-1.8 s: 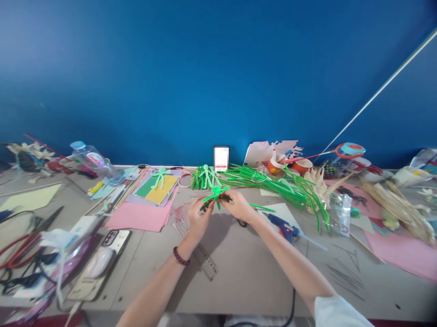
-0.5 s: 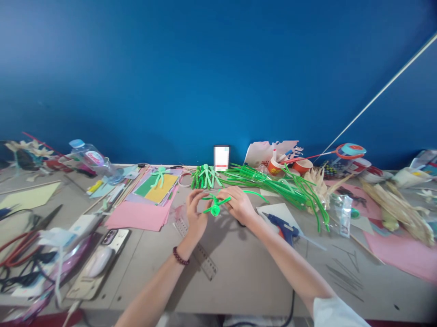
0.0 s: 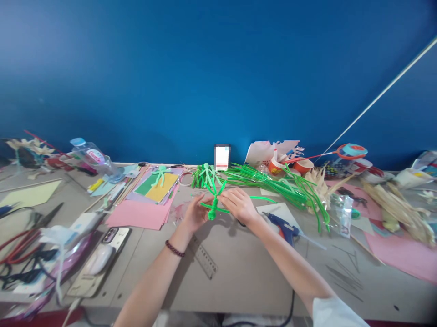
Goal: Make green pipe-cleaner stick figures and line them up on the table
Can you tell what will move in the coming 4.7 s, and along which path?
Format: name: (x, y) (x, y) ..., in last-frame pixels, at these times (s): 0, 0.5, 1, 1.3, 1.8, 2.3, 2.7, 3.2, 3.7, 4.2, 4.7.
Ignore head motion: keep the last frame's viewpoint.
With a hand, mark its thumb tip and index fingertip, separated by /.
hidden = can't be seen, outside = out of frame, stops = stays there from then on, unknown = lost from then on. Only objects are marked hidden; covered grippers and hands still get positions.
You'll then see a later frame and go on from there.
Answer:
green pipe-cleaner stick figure with a long stem: (214, 204) (213, 205) (214, 205) (214, 205) (213, 205) (212, 204) (211, 201) (211, 201) (211, 200) (207, 200) (211, 200)
left hand: (206, 194)/(212, 199) (212, 201)/(211, 201) (213, 200)/(211, 203) (213, 200)/(211, 203) (213, 200)/(210, 205) (214, 199)/(212, 202) (211, 199)/(211, 199) (214, 199)/(212, 201) stops

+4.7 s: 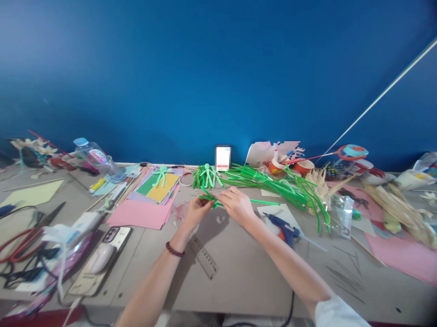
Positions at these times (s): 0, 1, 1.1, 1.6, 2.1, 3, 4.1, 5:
green pipe-cleaner stick figure with a long stem: (212, 200) (218, 210) (218, 210) (217, 208) (214, 197) (207, 196) (210, 196) (207, 200)
left hand: (215, 201)/(214, 199) (218, 208)/(215, 209) (218, 207)/(215, 208) (218, 205)/(216, 204) (199, 192)/(200, 187) (214, 198)/(212, 203) (218, 201)/(217, 202) (216, 202)/(215, 203)

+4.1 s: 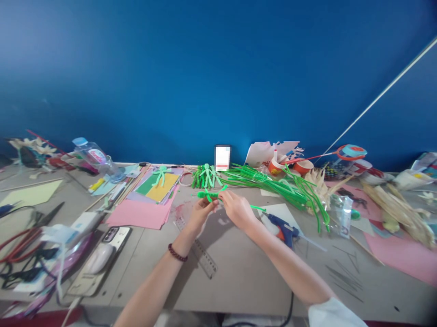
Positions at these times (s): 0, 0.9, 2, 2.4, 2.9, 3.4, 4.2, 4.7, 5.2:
green pipe-cleaner stick figure with a long stem: (210, 196) (207, 199) (194, 191) (197, 193) (209, 199) (219, 204) (185, 188) (197, 191) (212, 199)
left hand: (218, 200)/(217, 202) (216, 202)/(215, 202) (195, 189)/(192, 191) (199, 192)/(195, 194) (211, 202)/(209, 202) (221, 207)/(220, 208) (187, 187)/(185, 191) (200, 191)/(196, 194) (218, 204)/(215, 207)
right hand: (222, 199)/(218, 200) (214, 199)/(219, 206) (250, 216)/(239, 212) (268, 237)/(262, 238) (277, 240)/(274, 240) (289, 230)/(286, 231) (262, 195)/(259, 194) (242, 192)/(235, 187) (224, 202)/(221, 203)

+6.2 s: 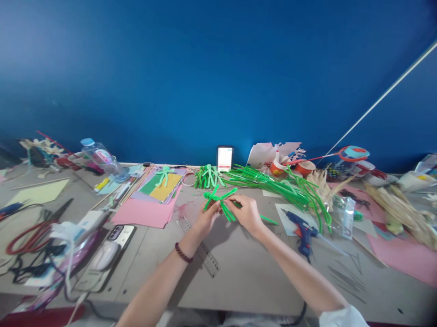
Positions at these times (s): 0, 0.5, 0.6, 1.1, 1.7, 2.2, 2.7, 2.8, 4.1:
green pipe-cleaner stick figure with a long stem: (216, 199) (217, 200) (217, 200) (217, 200) (225, 204) (222, 205) (221, 204) (219, 203) (224, 208)
left hand: (220, 203)/(219, 204) (219, 202)/(220, 202) (220, 201)/(222, 201) (221, 203)/(222, 203) (216, 197)/(225, 199) (223, 205)/(224, 207) (223, 203)/(224, 206) (221, 202)/(222, 206) (226, 208)/(227, 210)

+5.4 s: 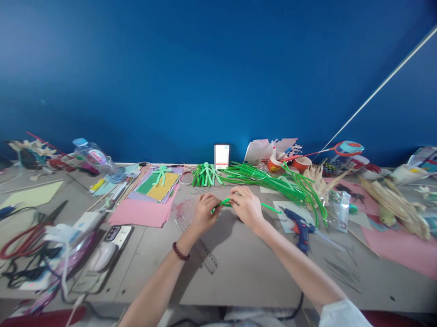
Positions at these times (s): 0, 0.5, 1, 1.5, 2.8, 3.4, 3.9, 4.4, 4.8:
left hand: (220, 205)/(223, 207) (220, 202)/(219, 202) (218, 200)/(219, 198) (221, 202)/(220, 203) (222, 203)/(221, 207) (221, 203)/(220, 204) (224, 207)/(223, 206) (222, 203)/(222, 203) (219, 200)/(218, 202)
right hand: (229, 198)/(225, 202) (227, 200)/(226, 203) (224, 202)/(223, 206) (225, 204)/(225, 207) (227, 202)/(224, 204) (227, 203)/(227, 209) (227, 199)/(226, 203) (226, 202)/(224, 204) (225, 205)/(223, 212)

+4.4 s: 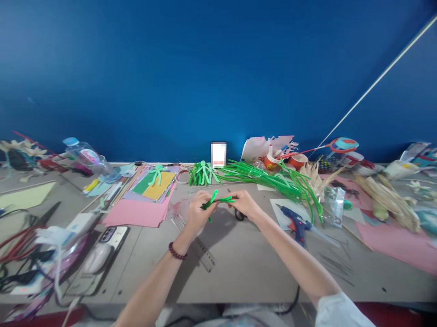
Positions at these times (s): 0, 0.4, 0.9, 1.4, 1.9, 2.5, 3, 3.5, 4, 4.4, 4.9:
right hand: (222, 200)/(220, 203) (221, 203)/(220, 211) (225, 197)/(223, 201) (224, 198)/(223, 201) (221, 206)/(220, 214) (224, 201)/(222, 206) (222, 204)/(221, 210) (225, 203)/(223, 210) (224, 201)/(221, 206) (225, 202)/(221, 207) (226, 200)/(221, 202)

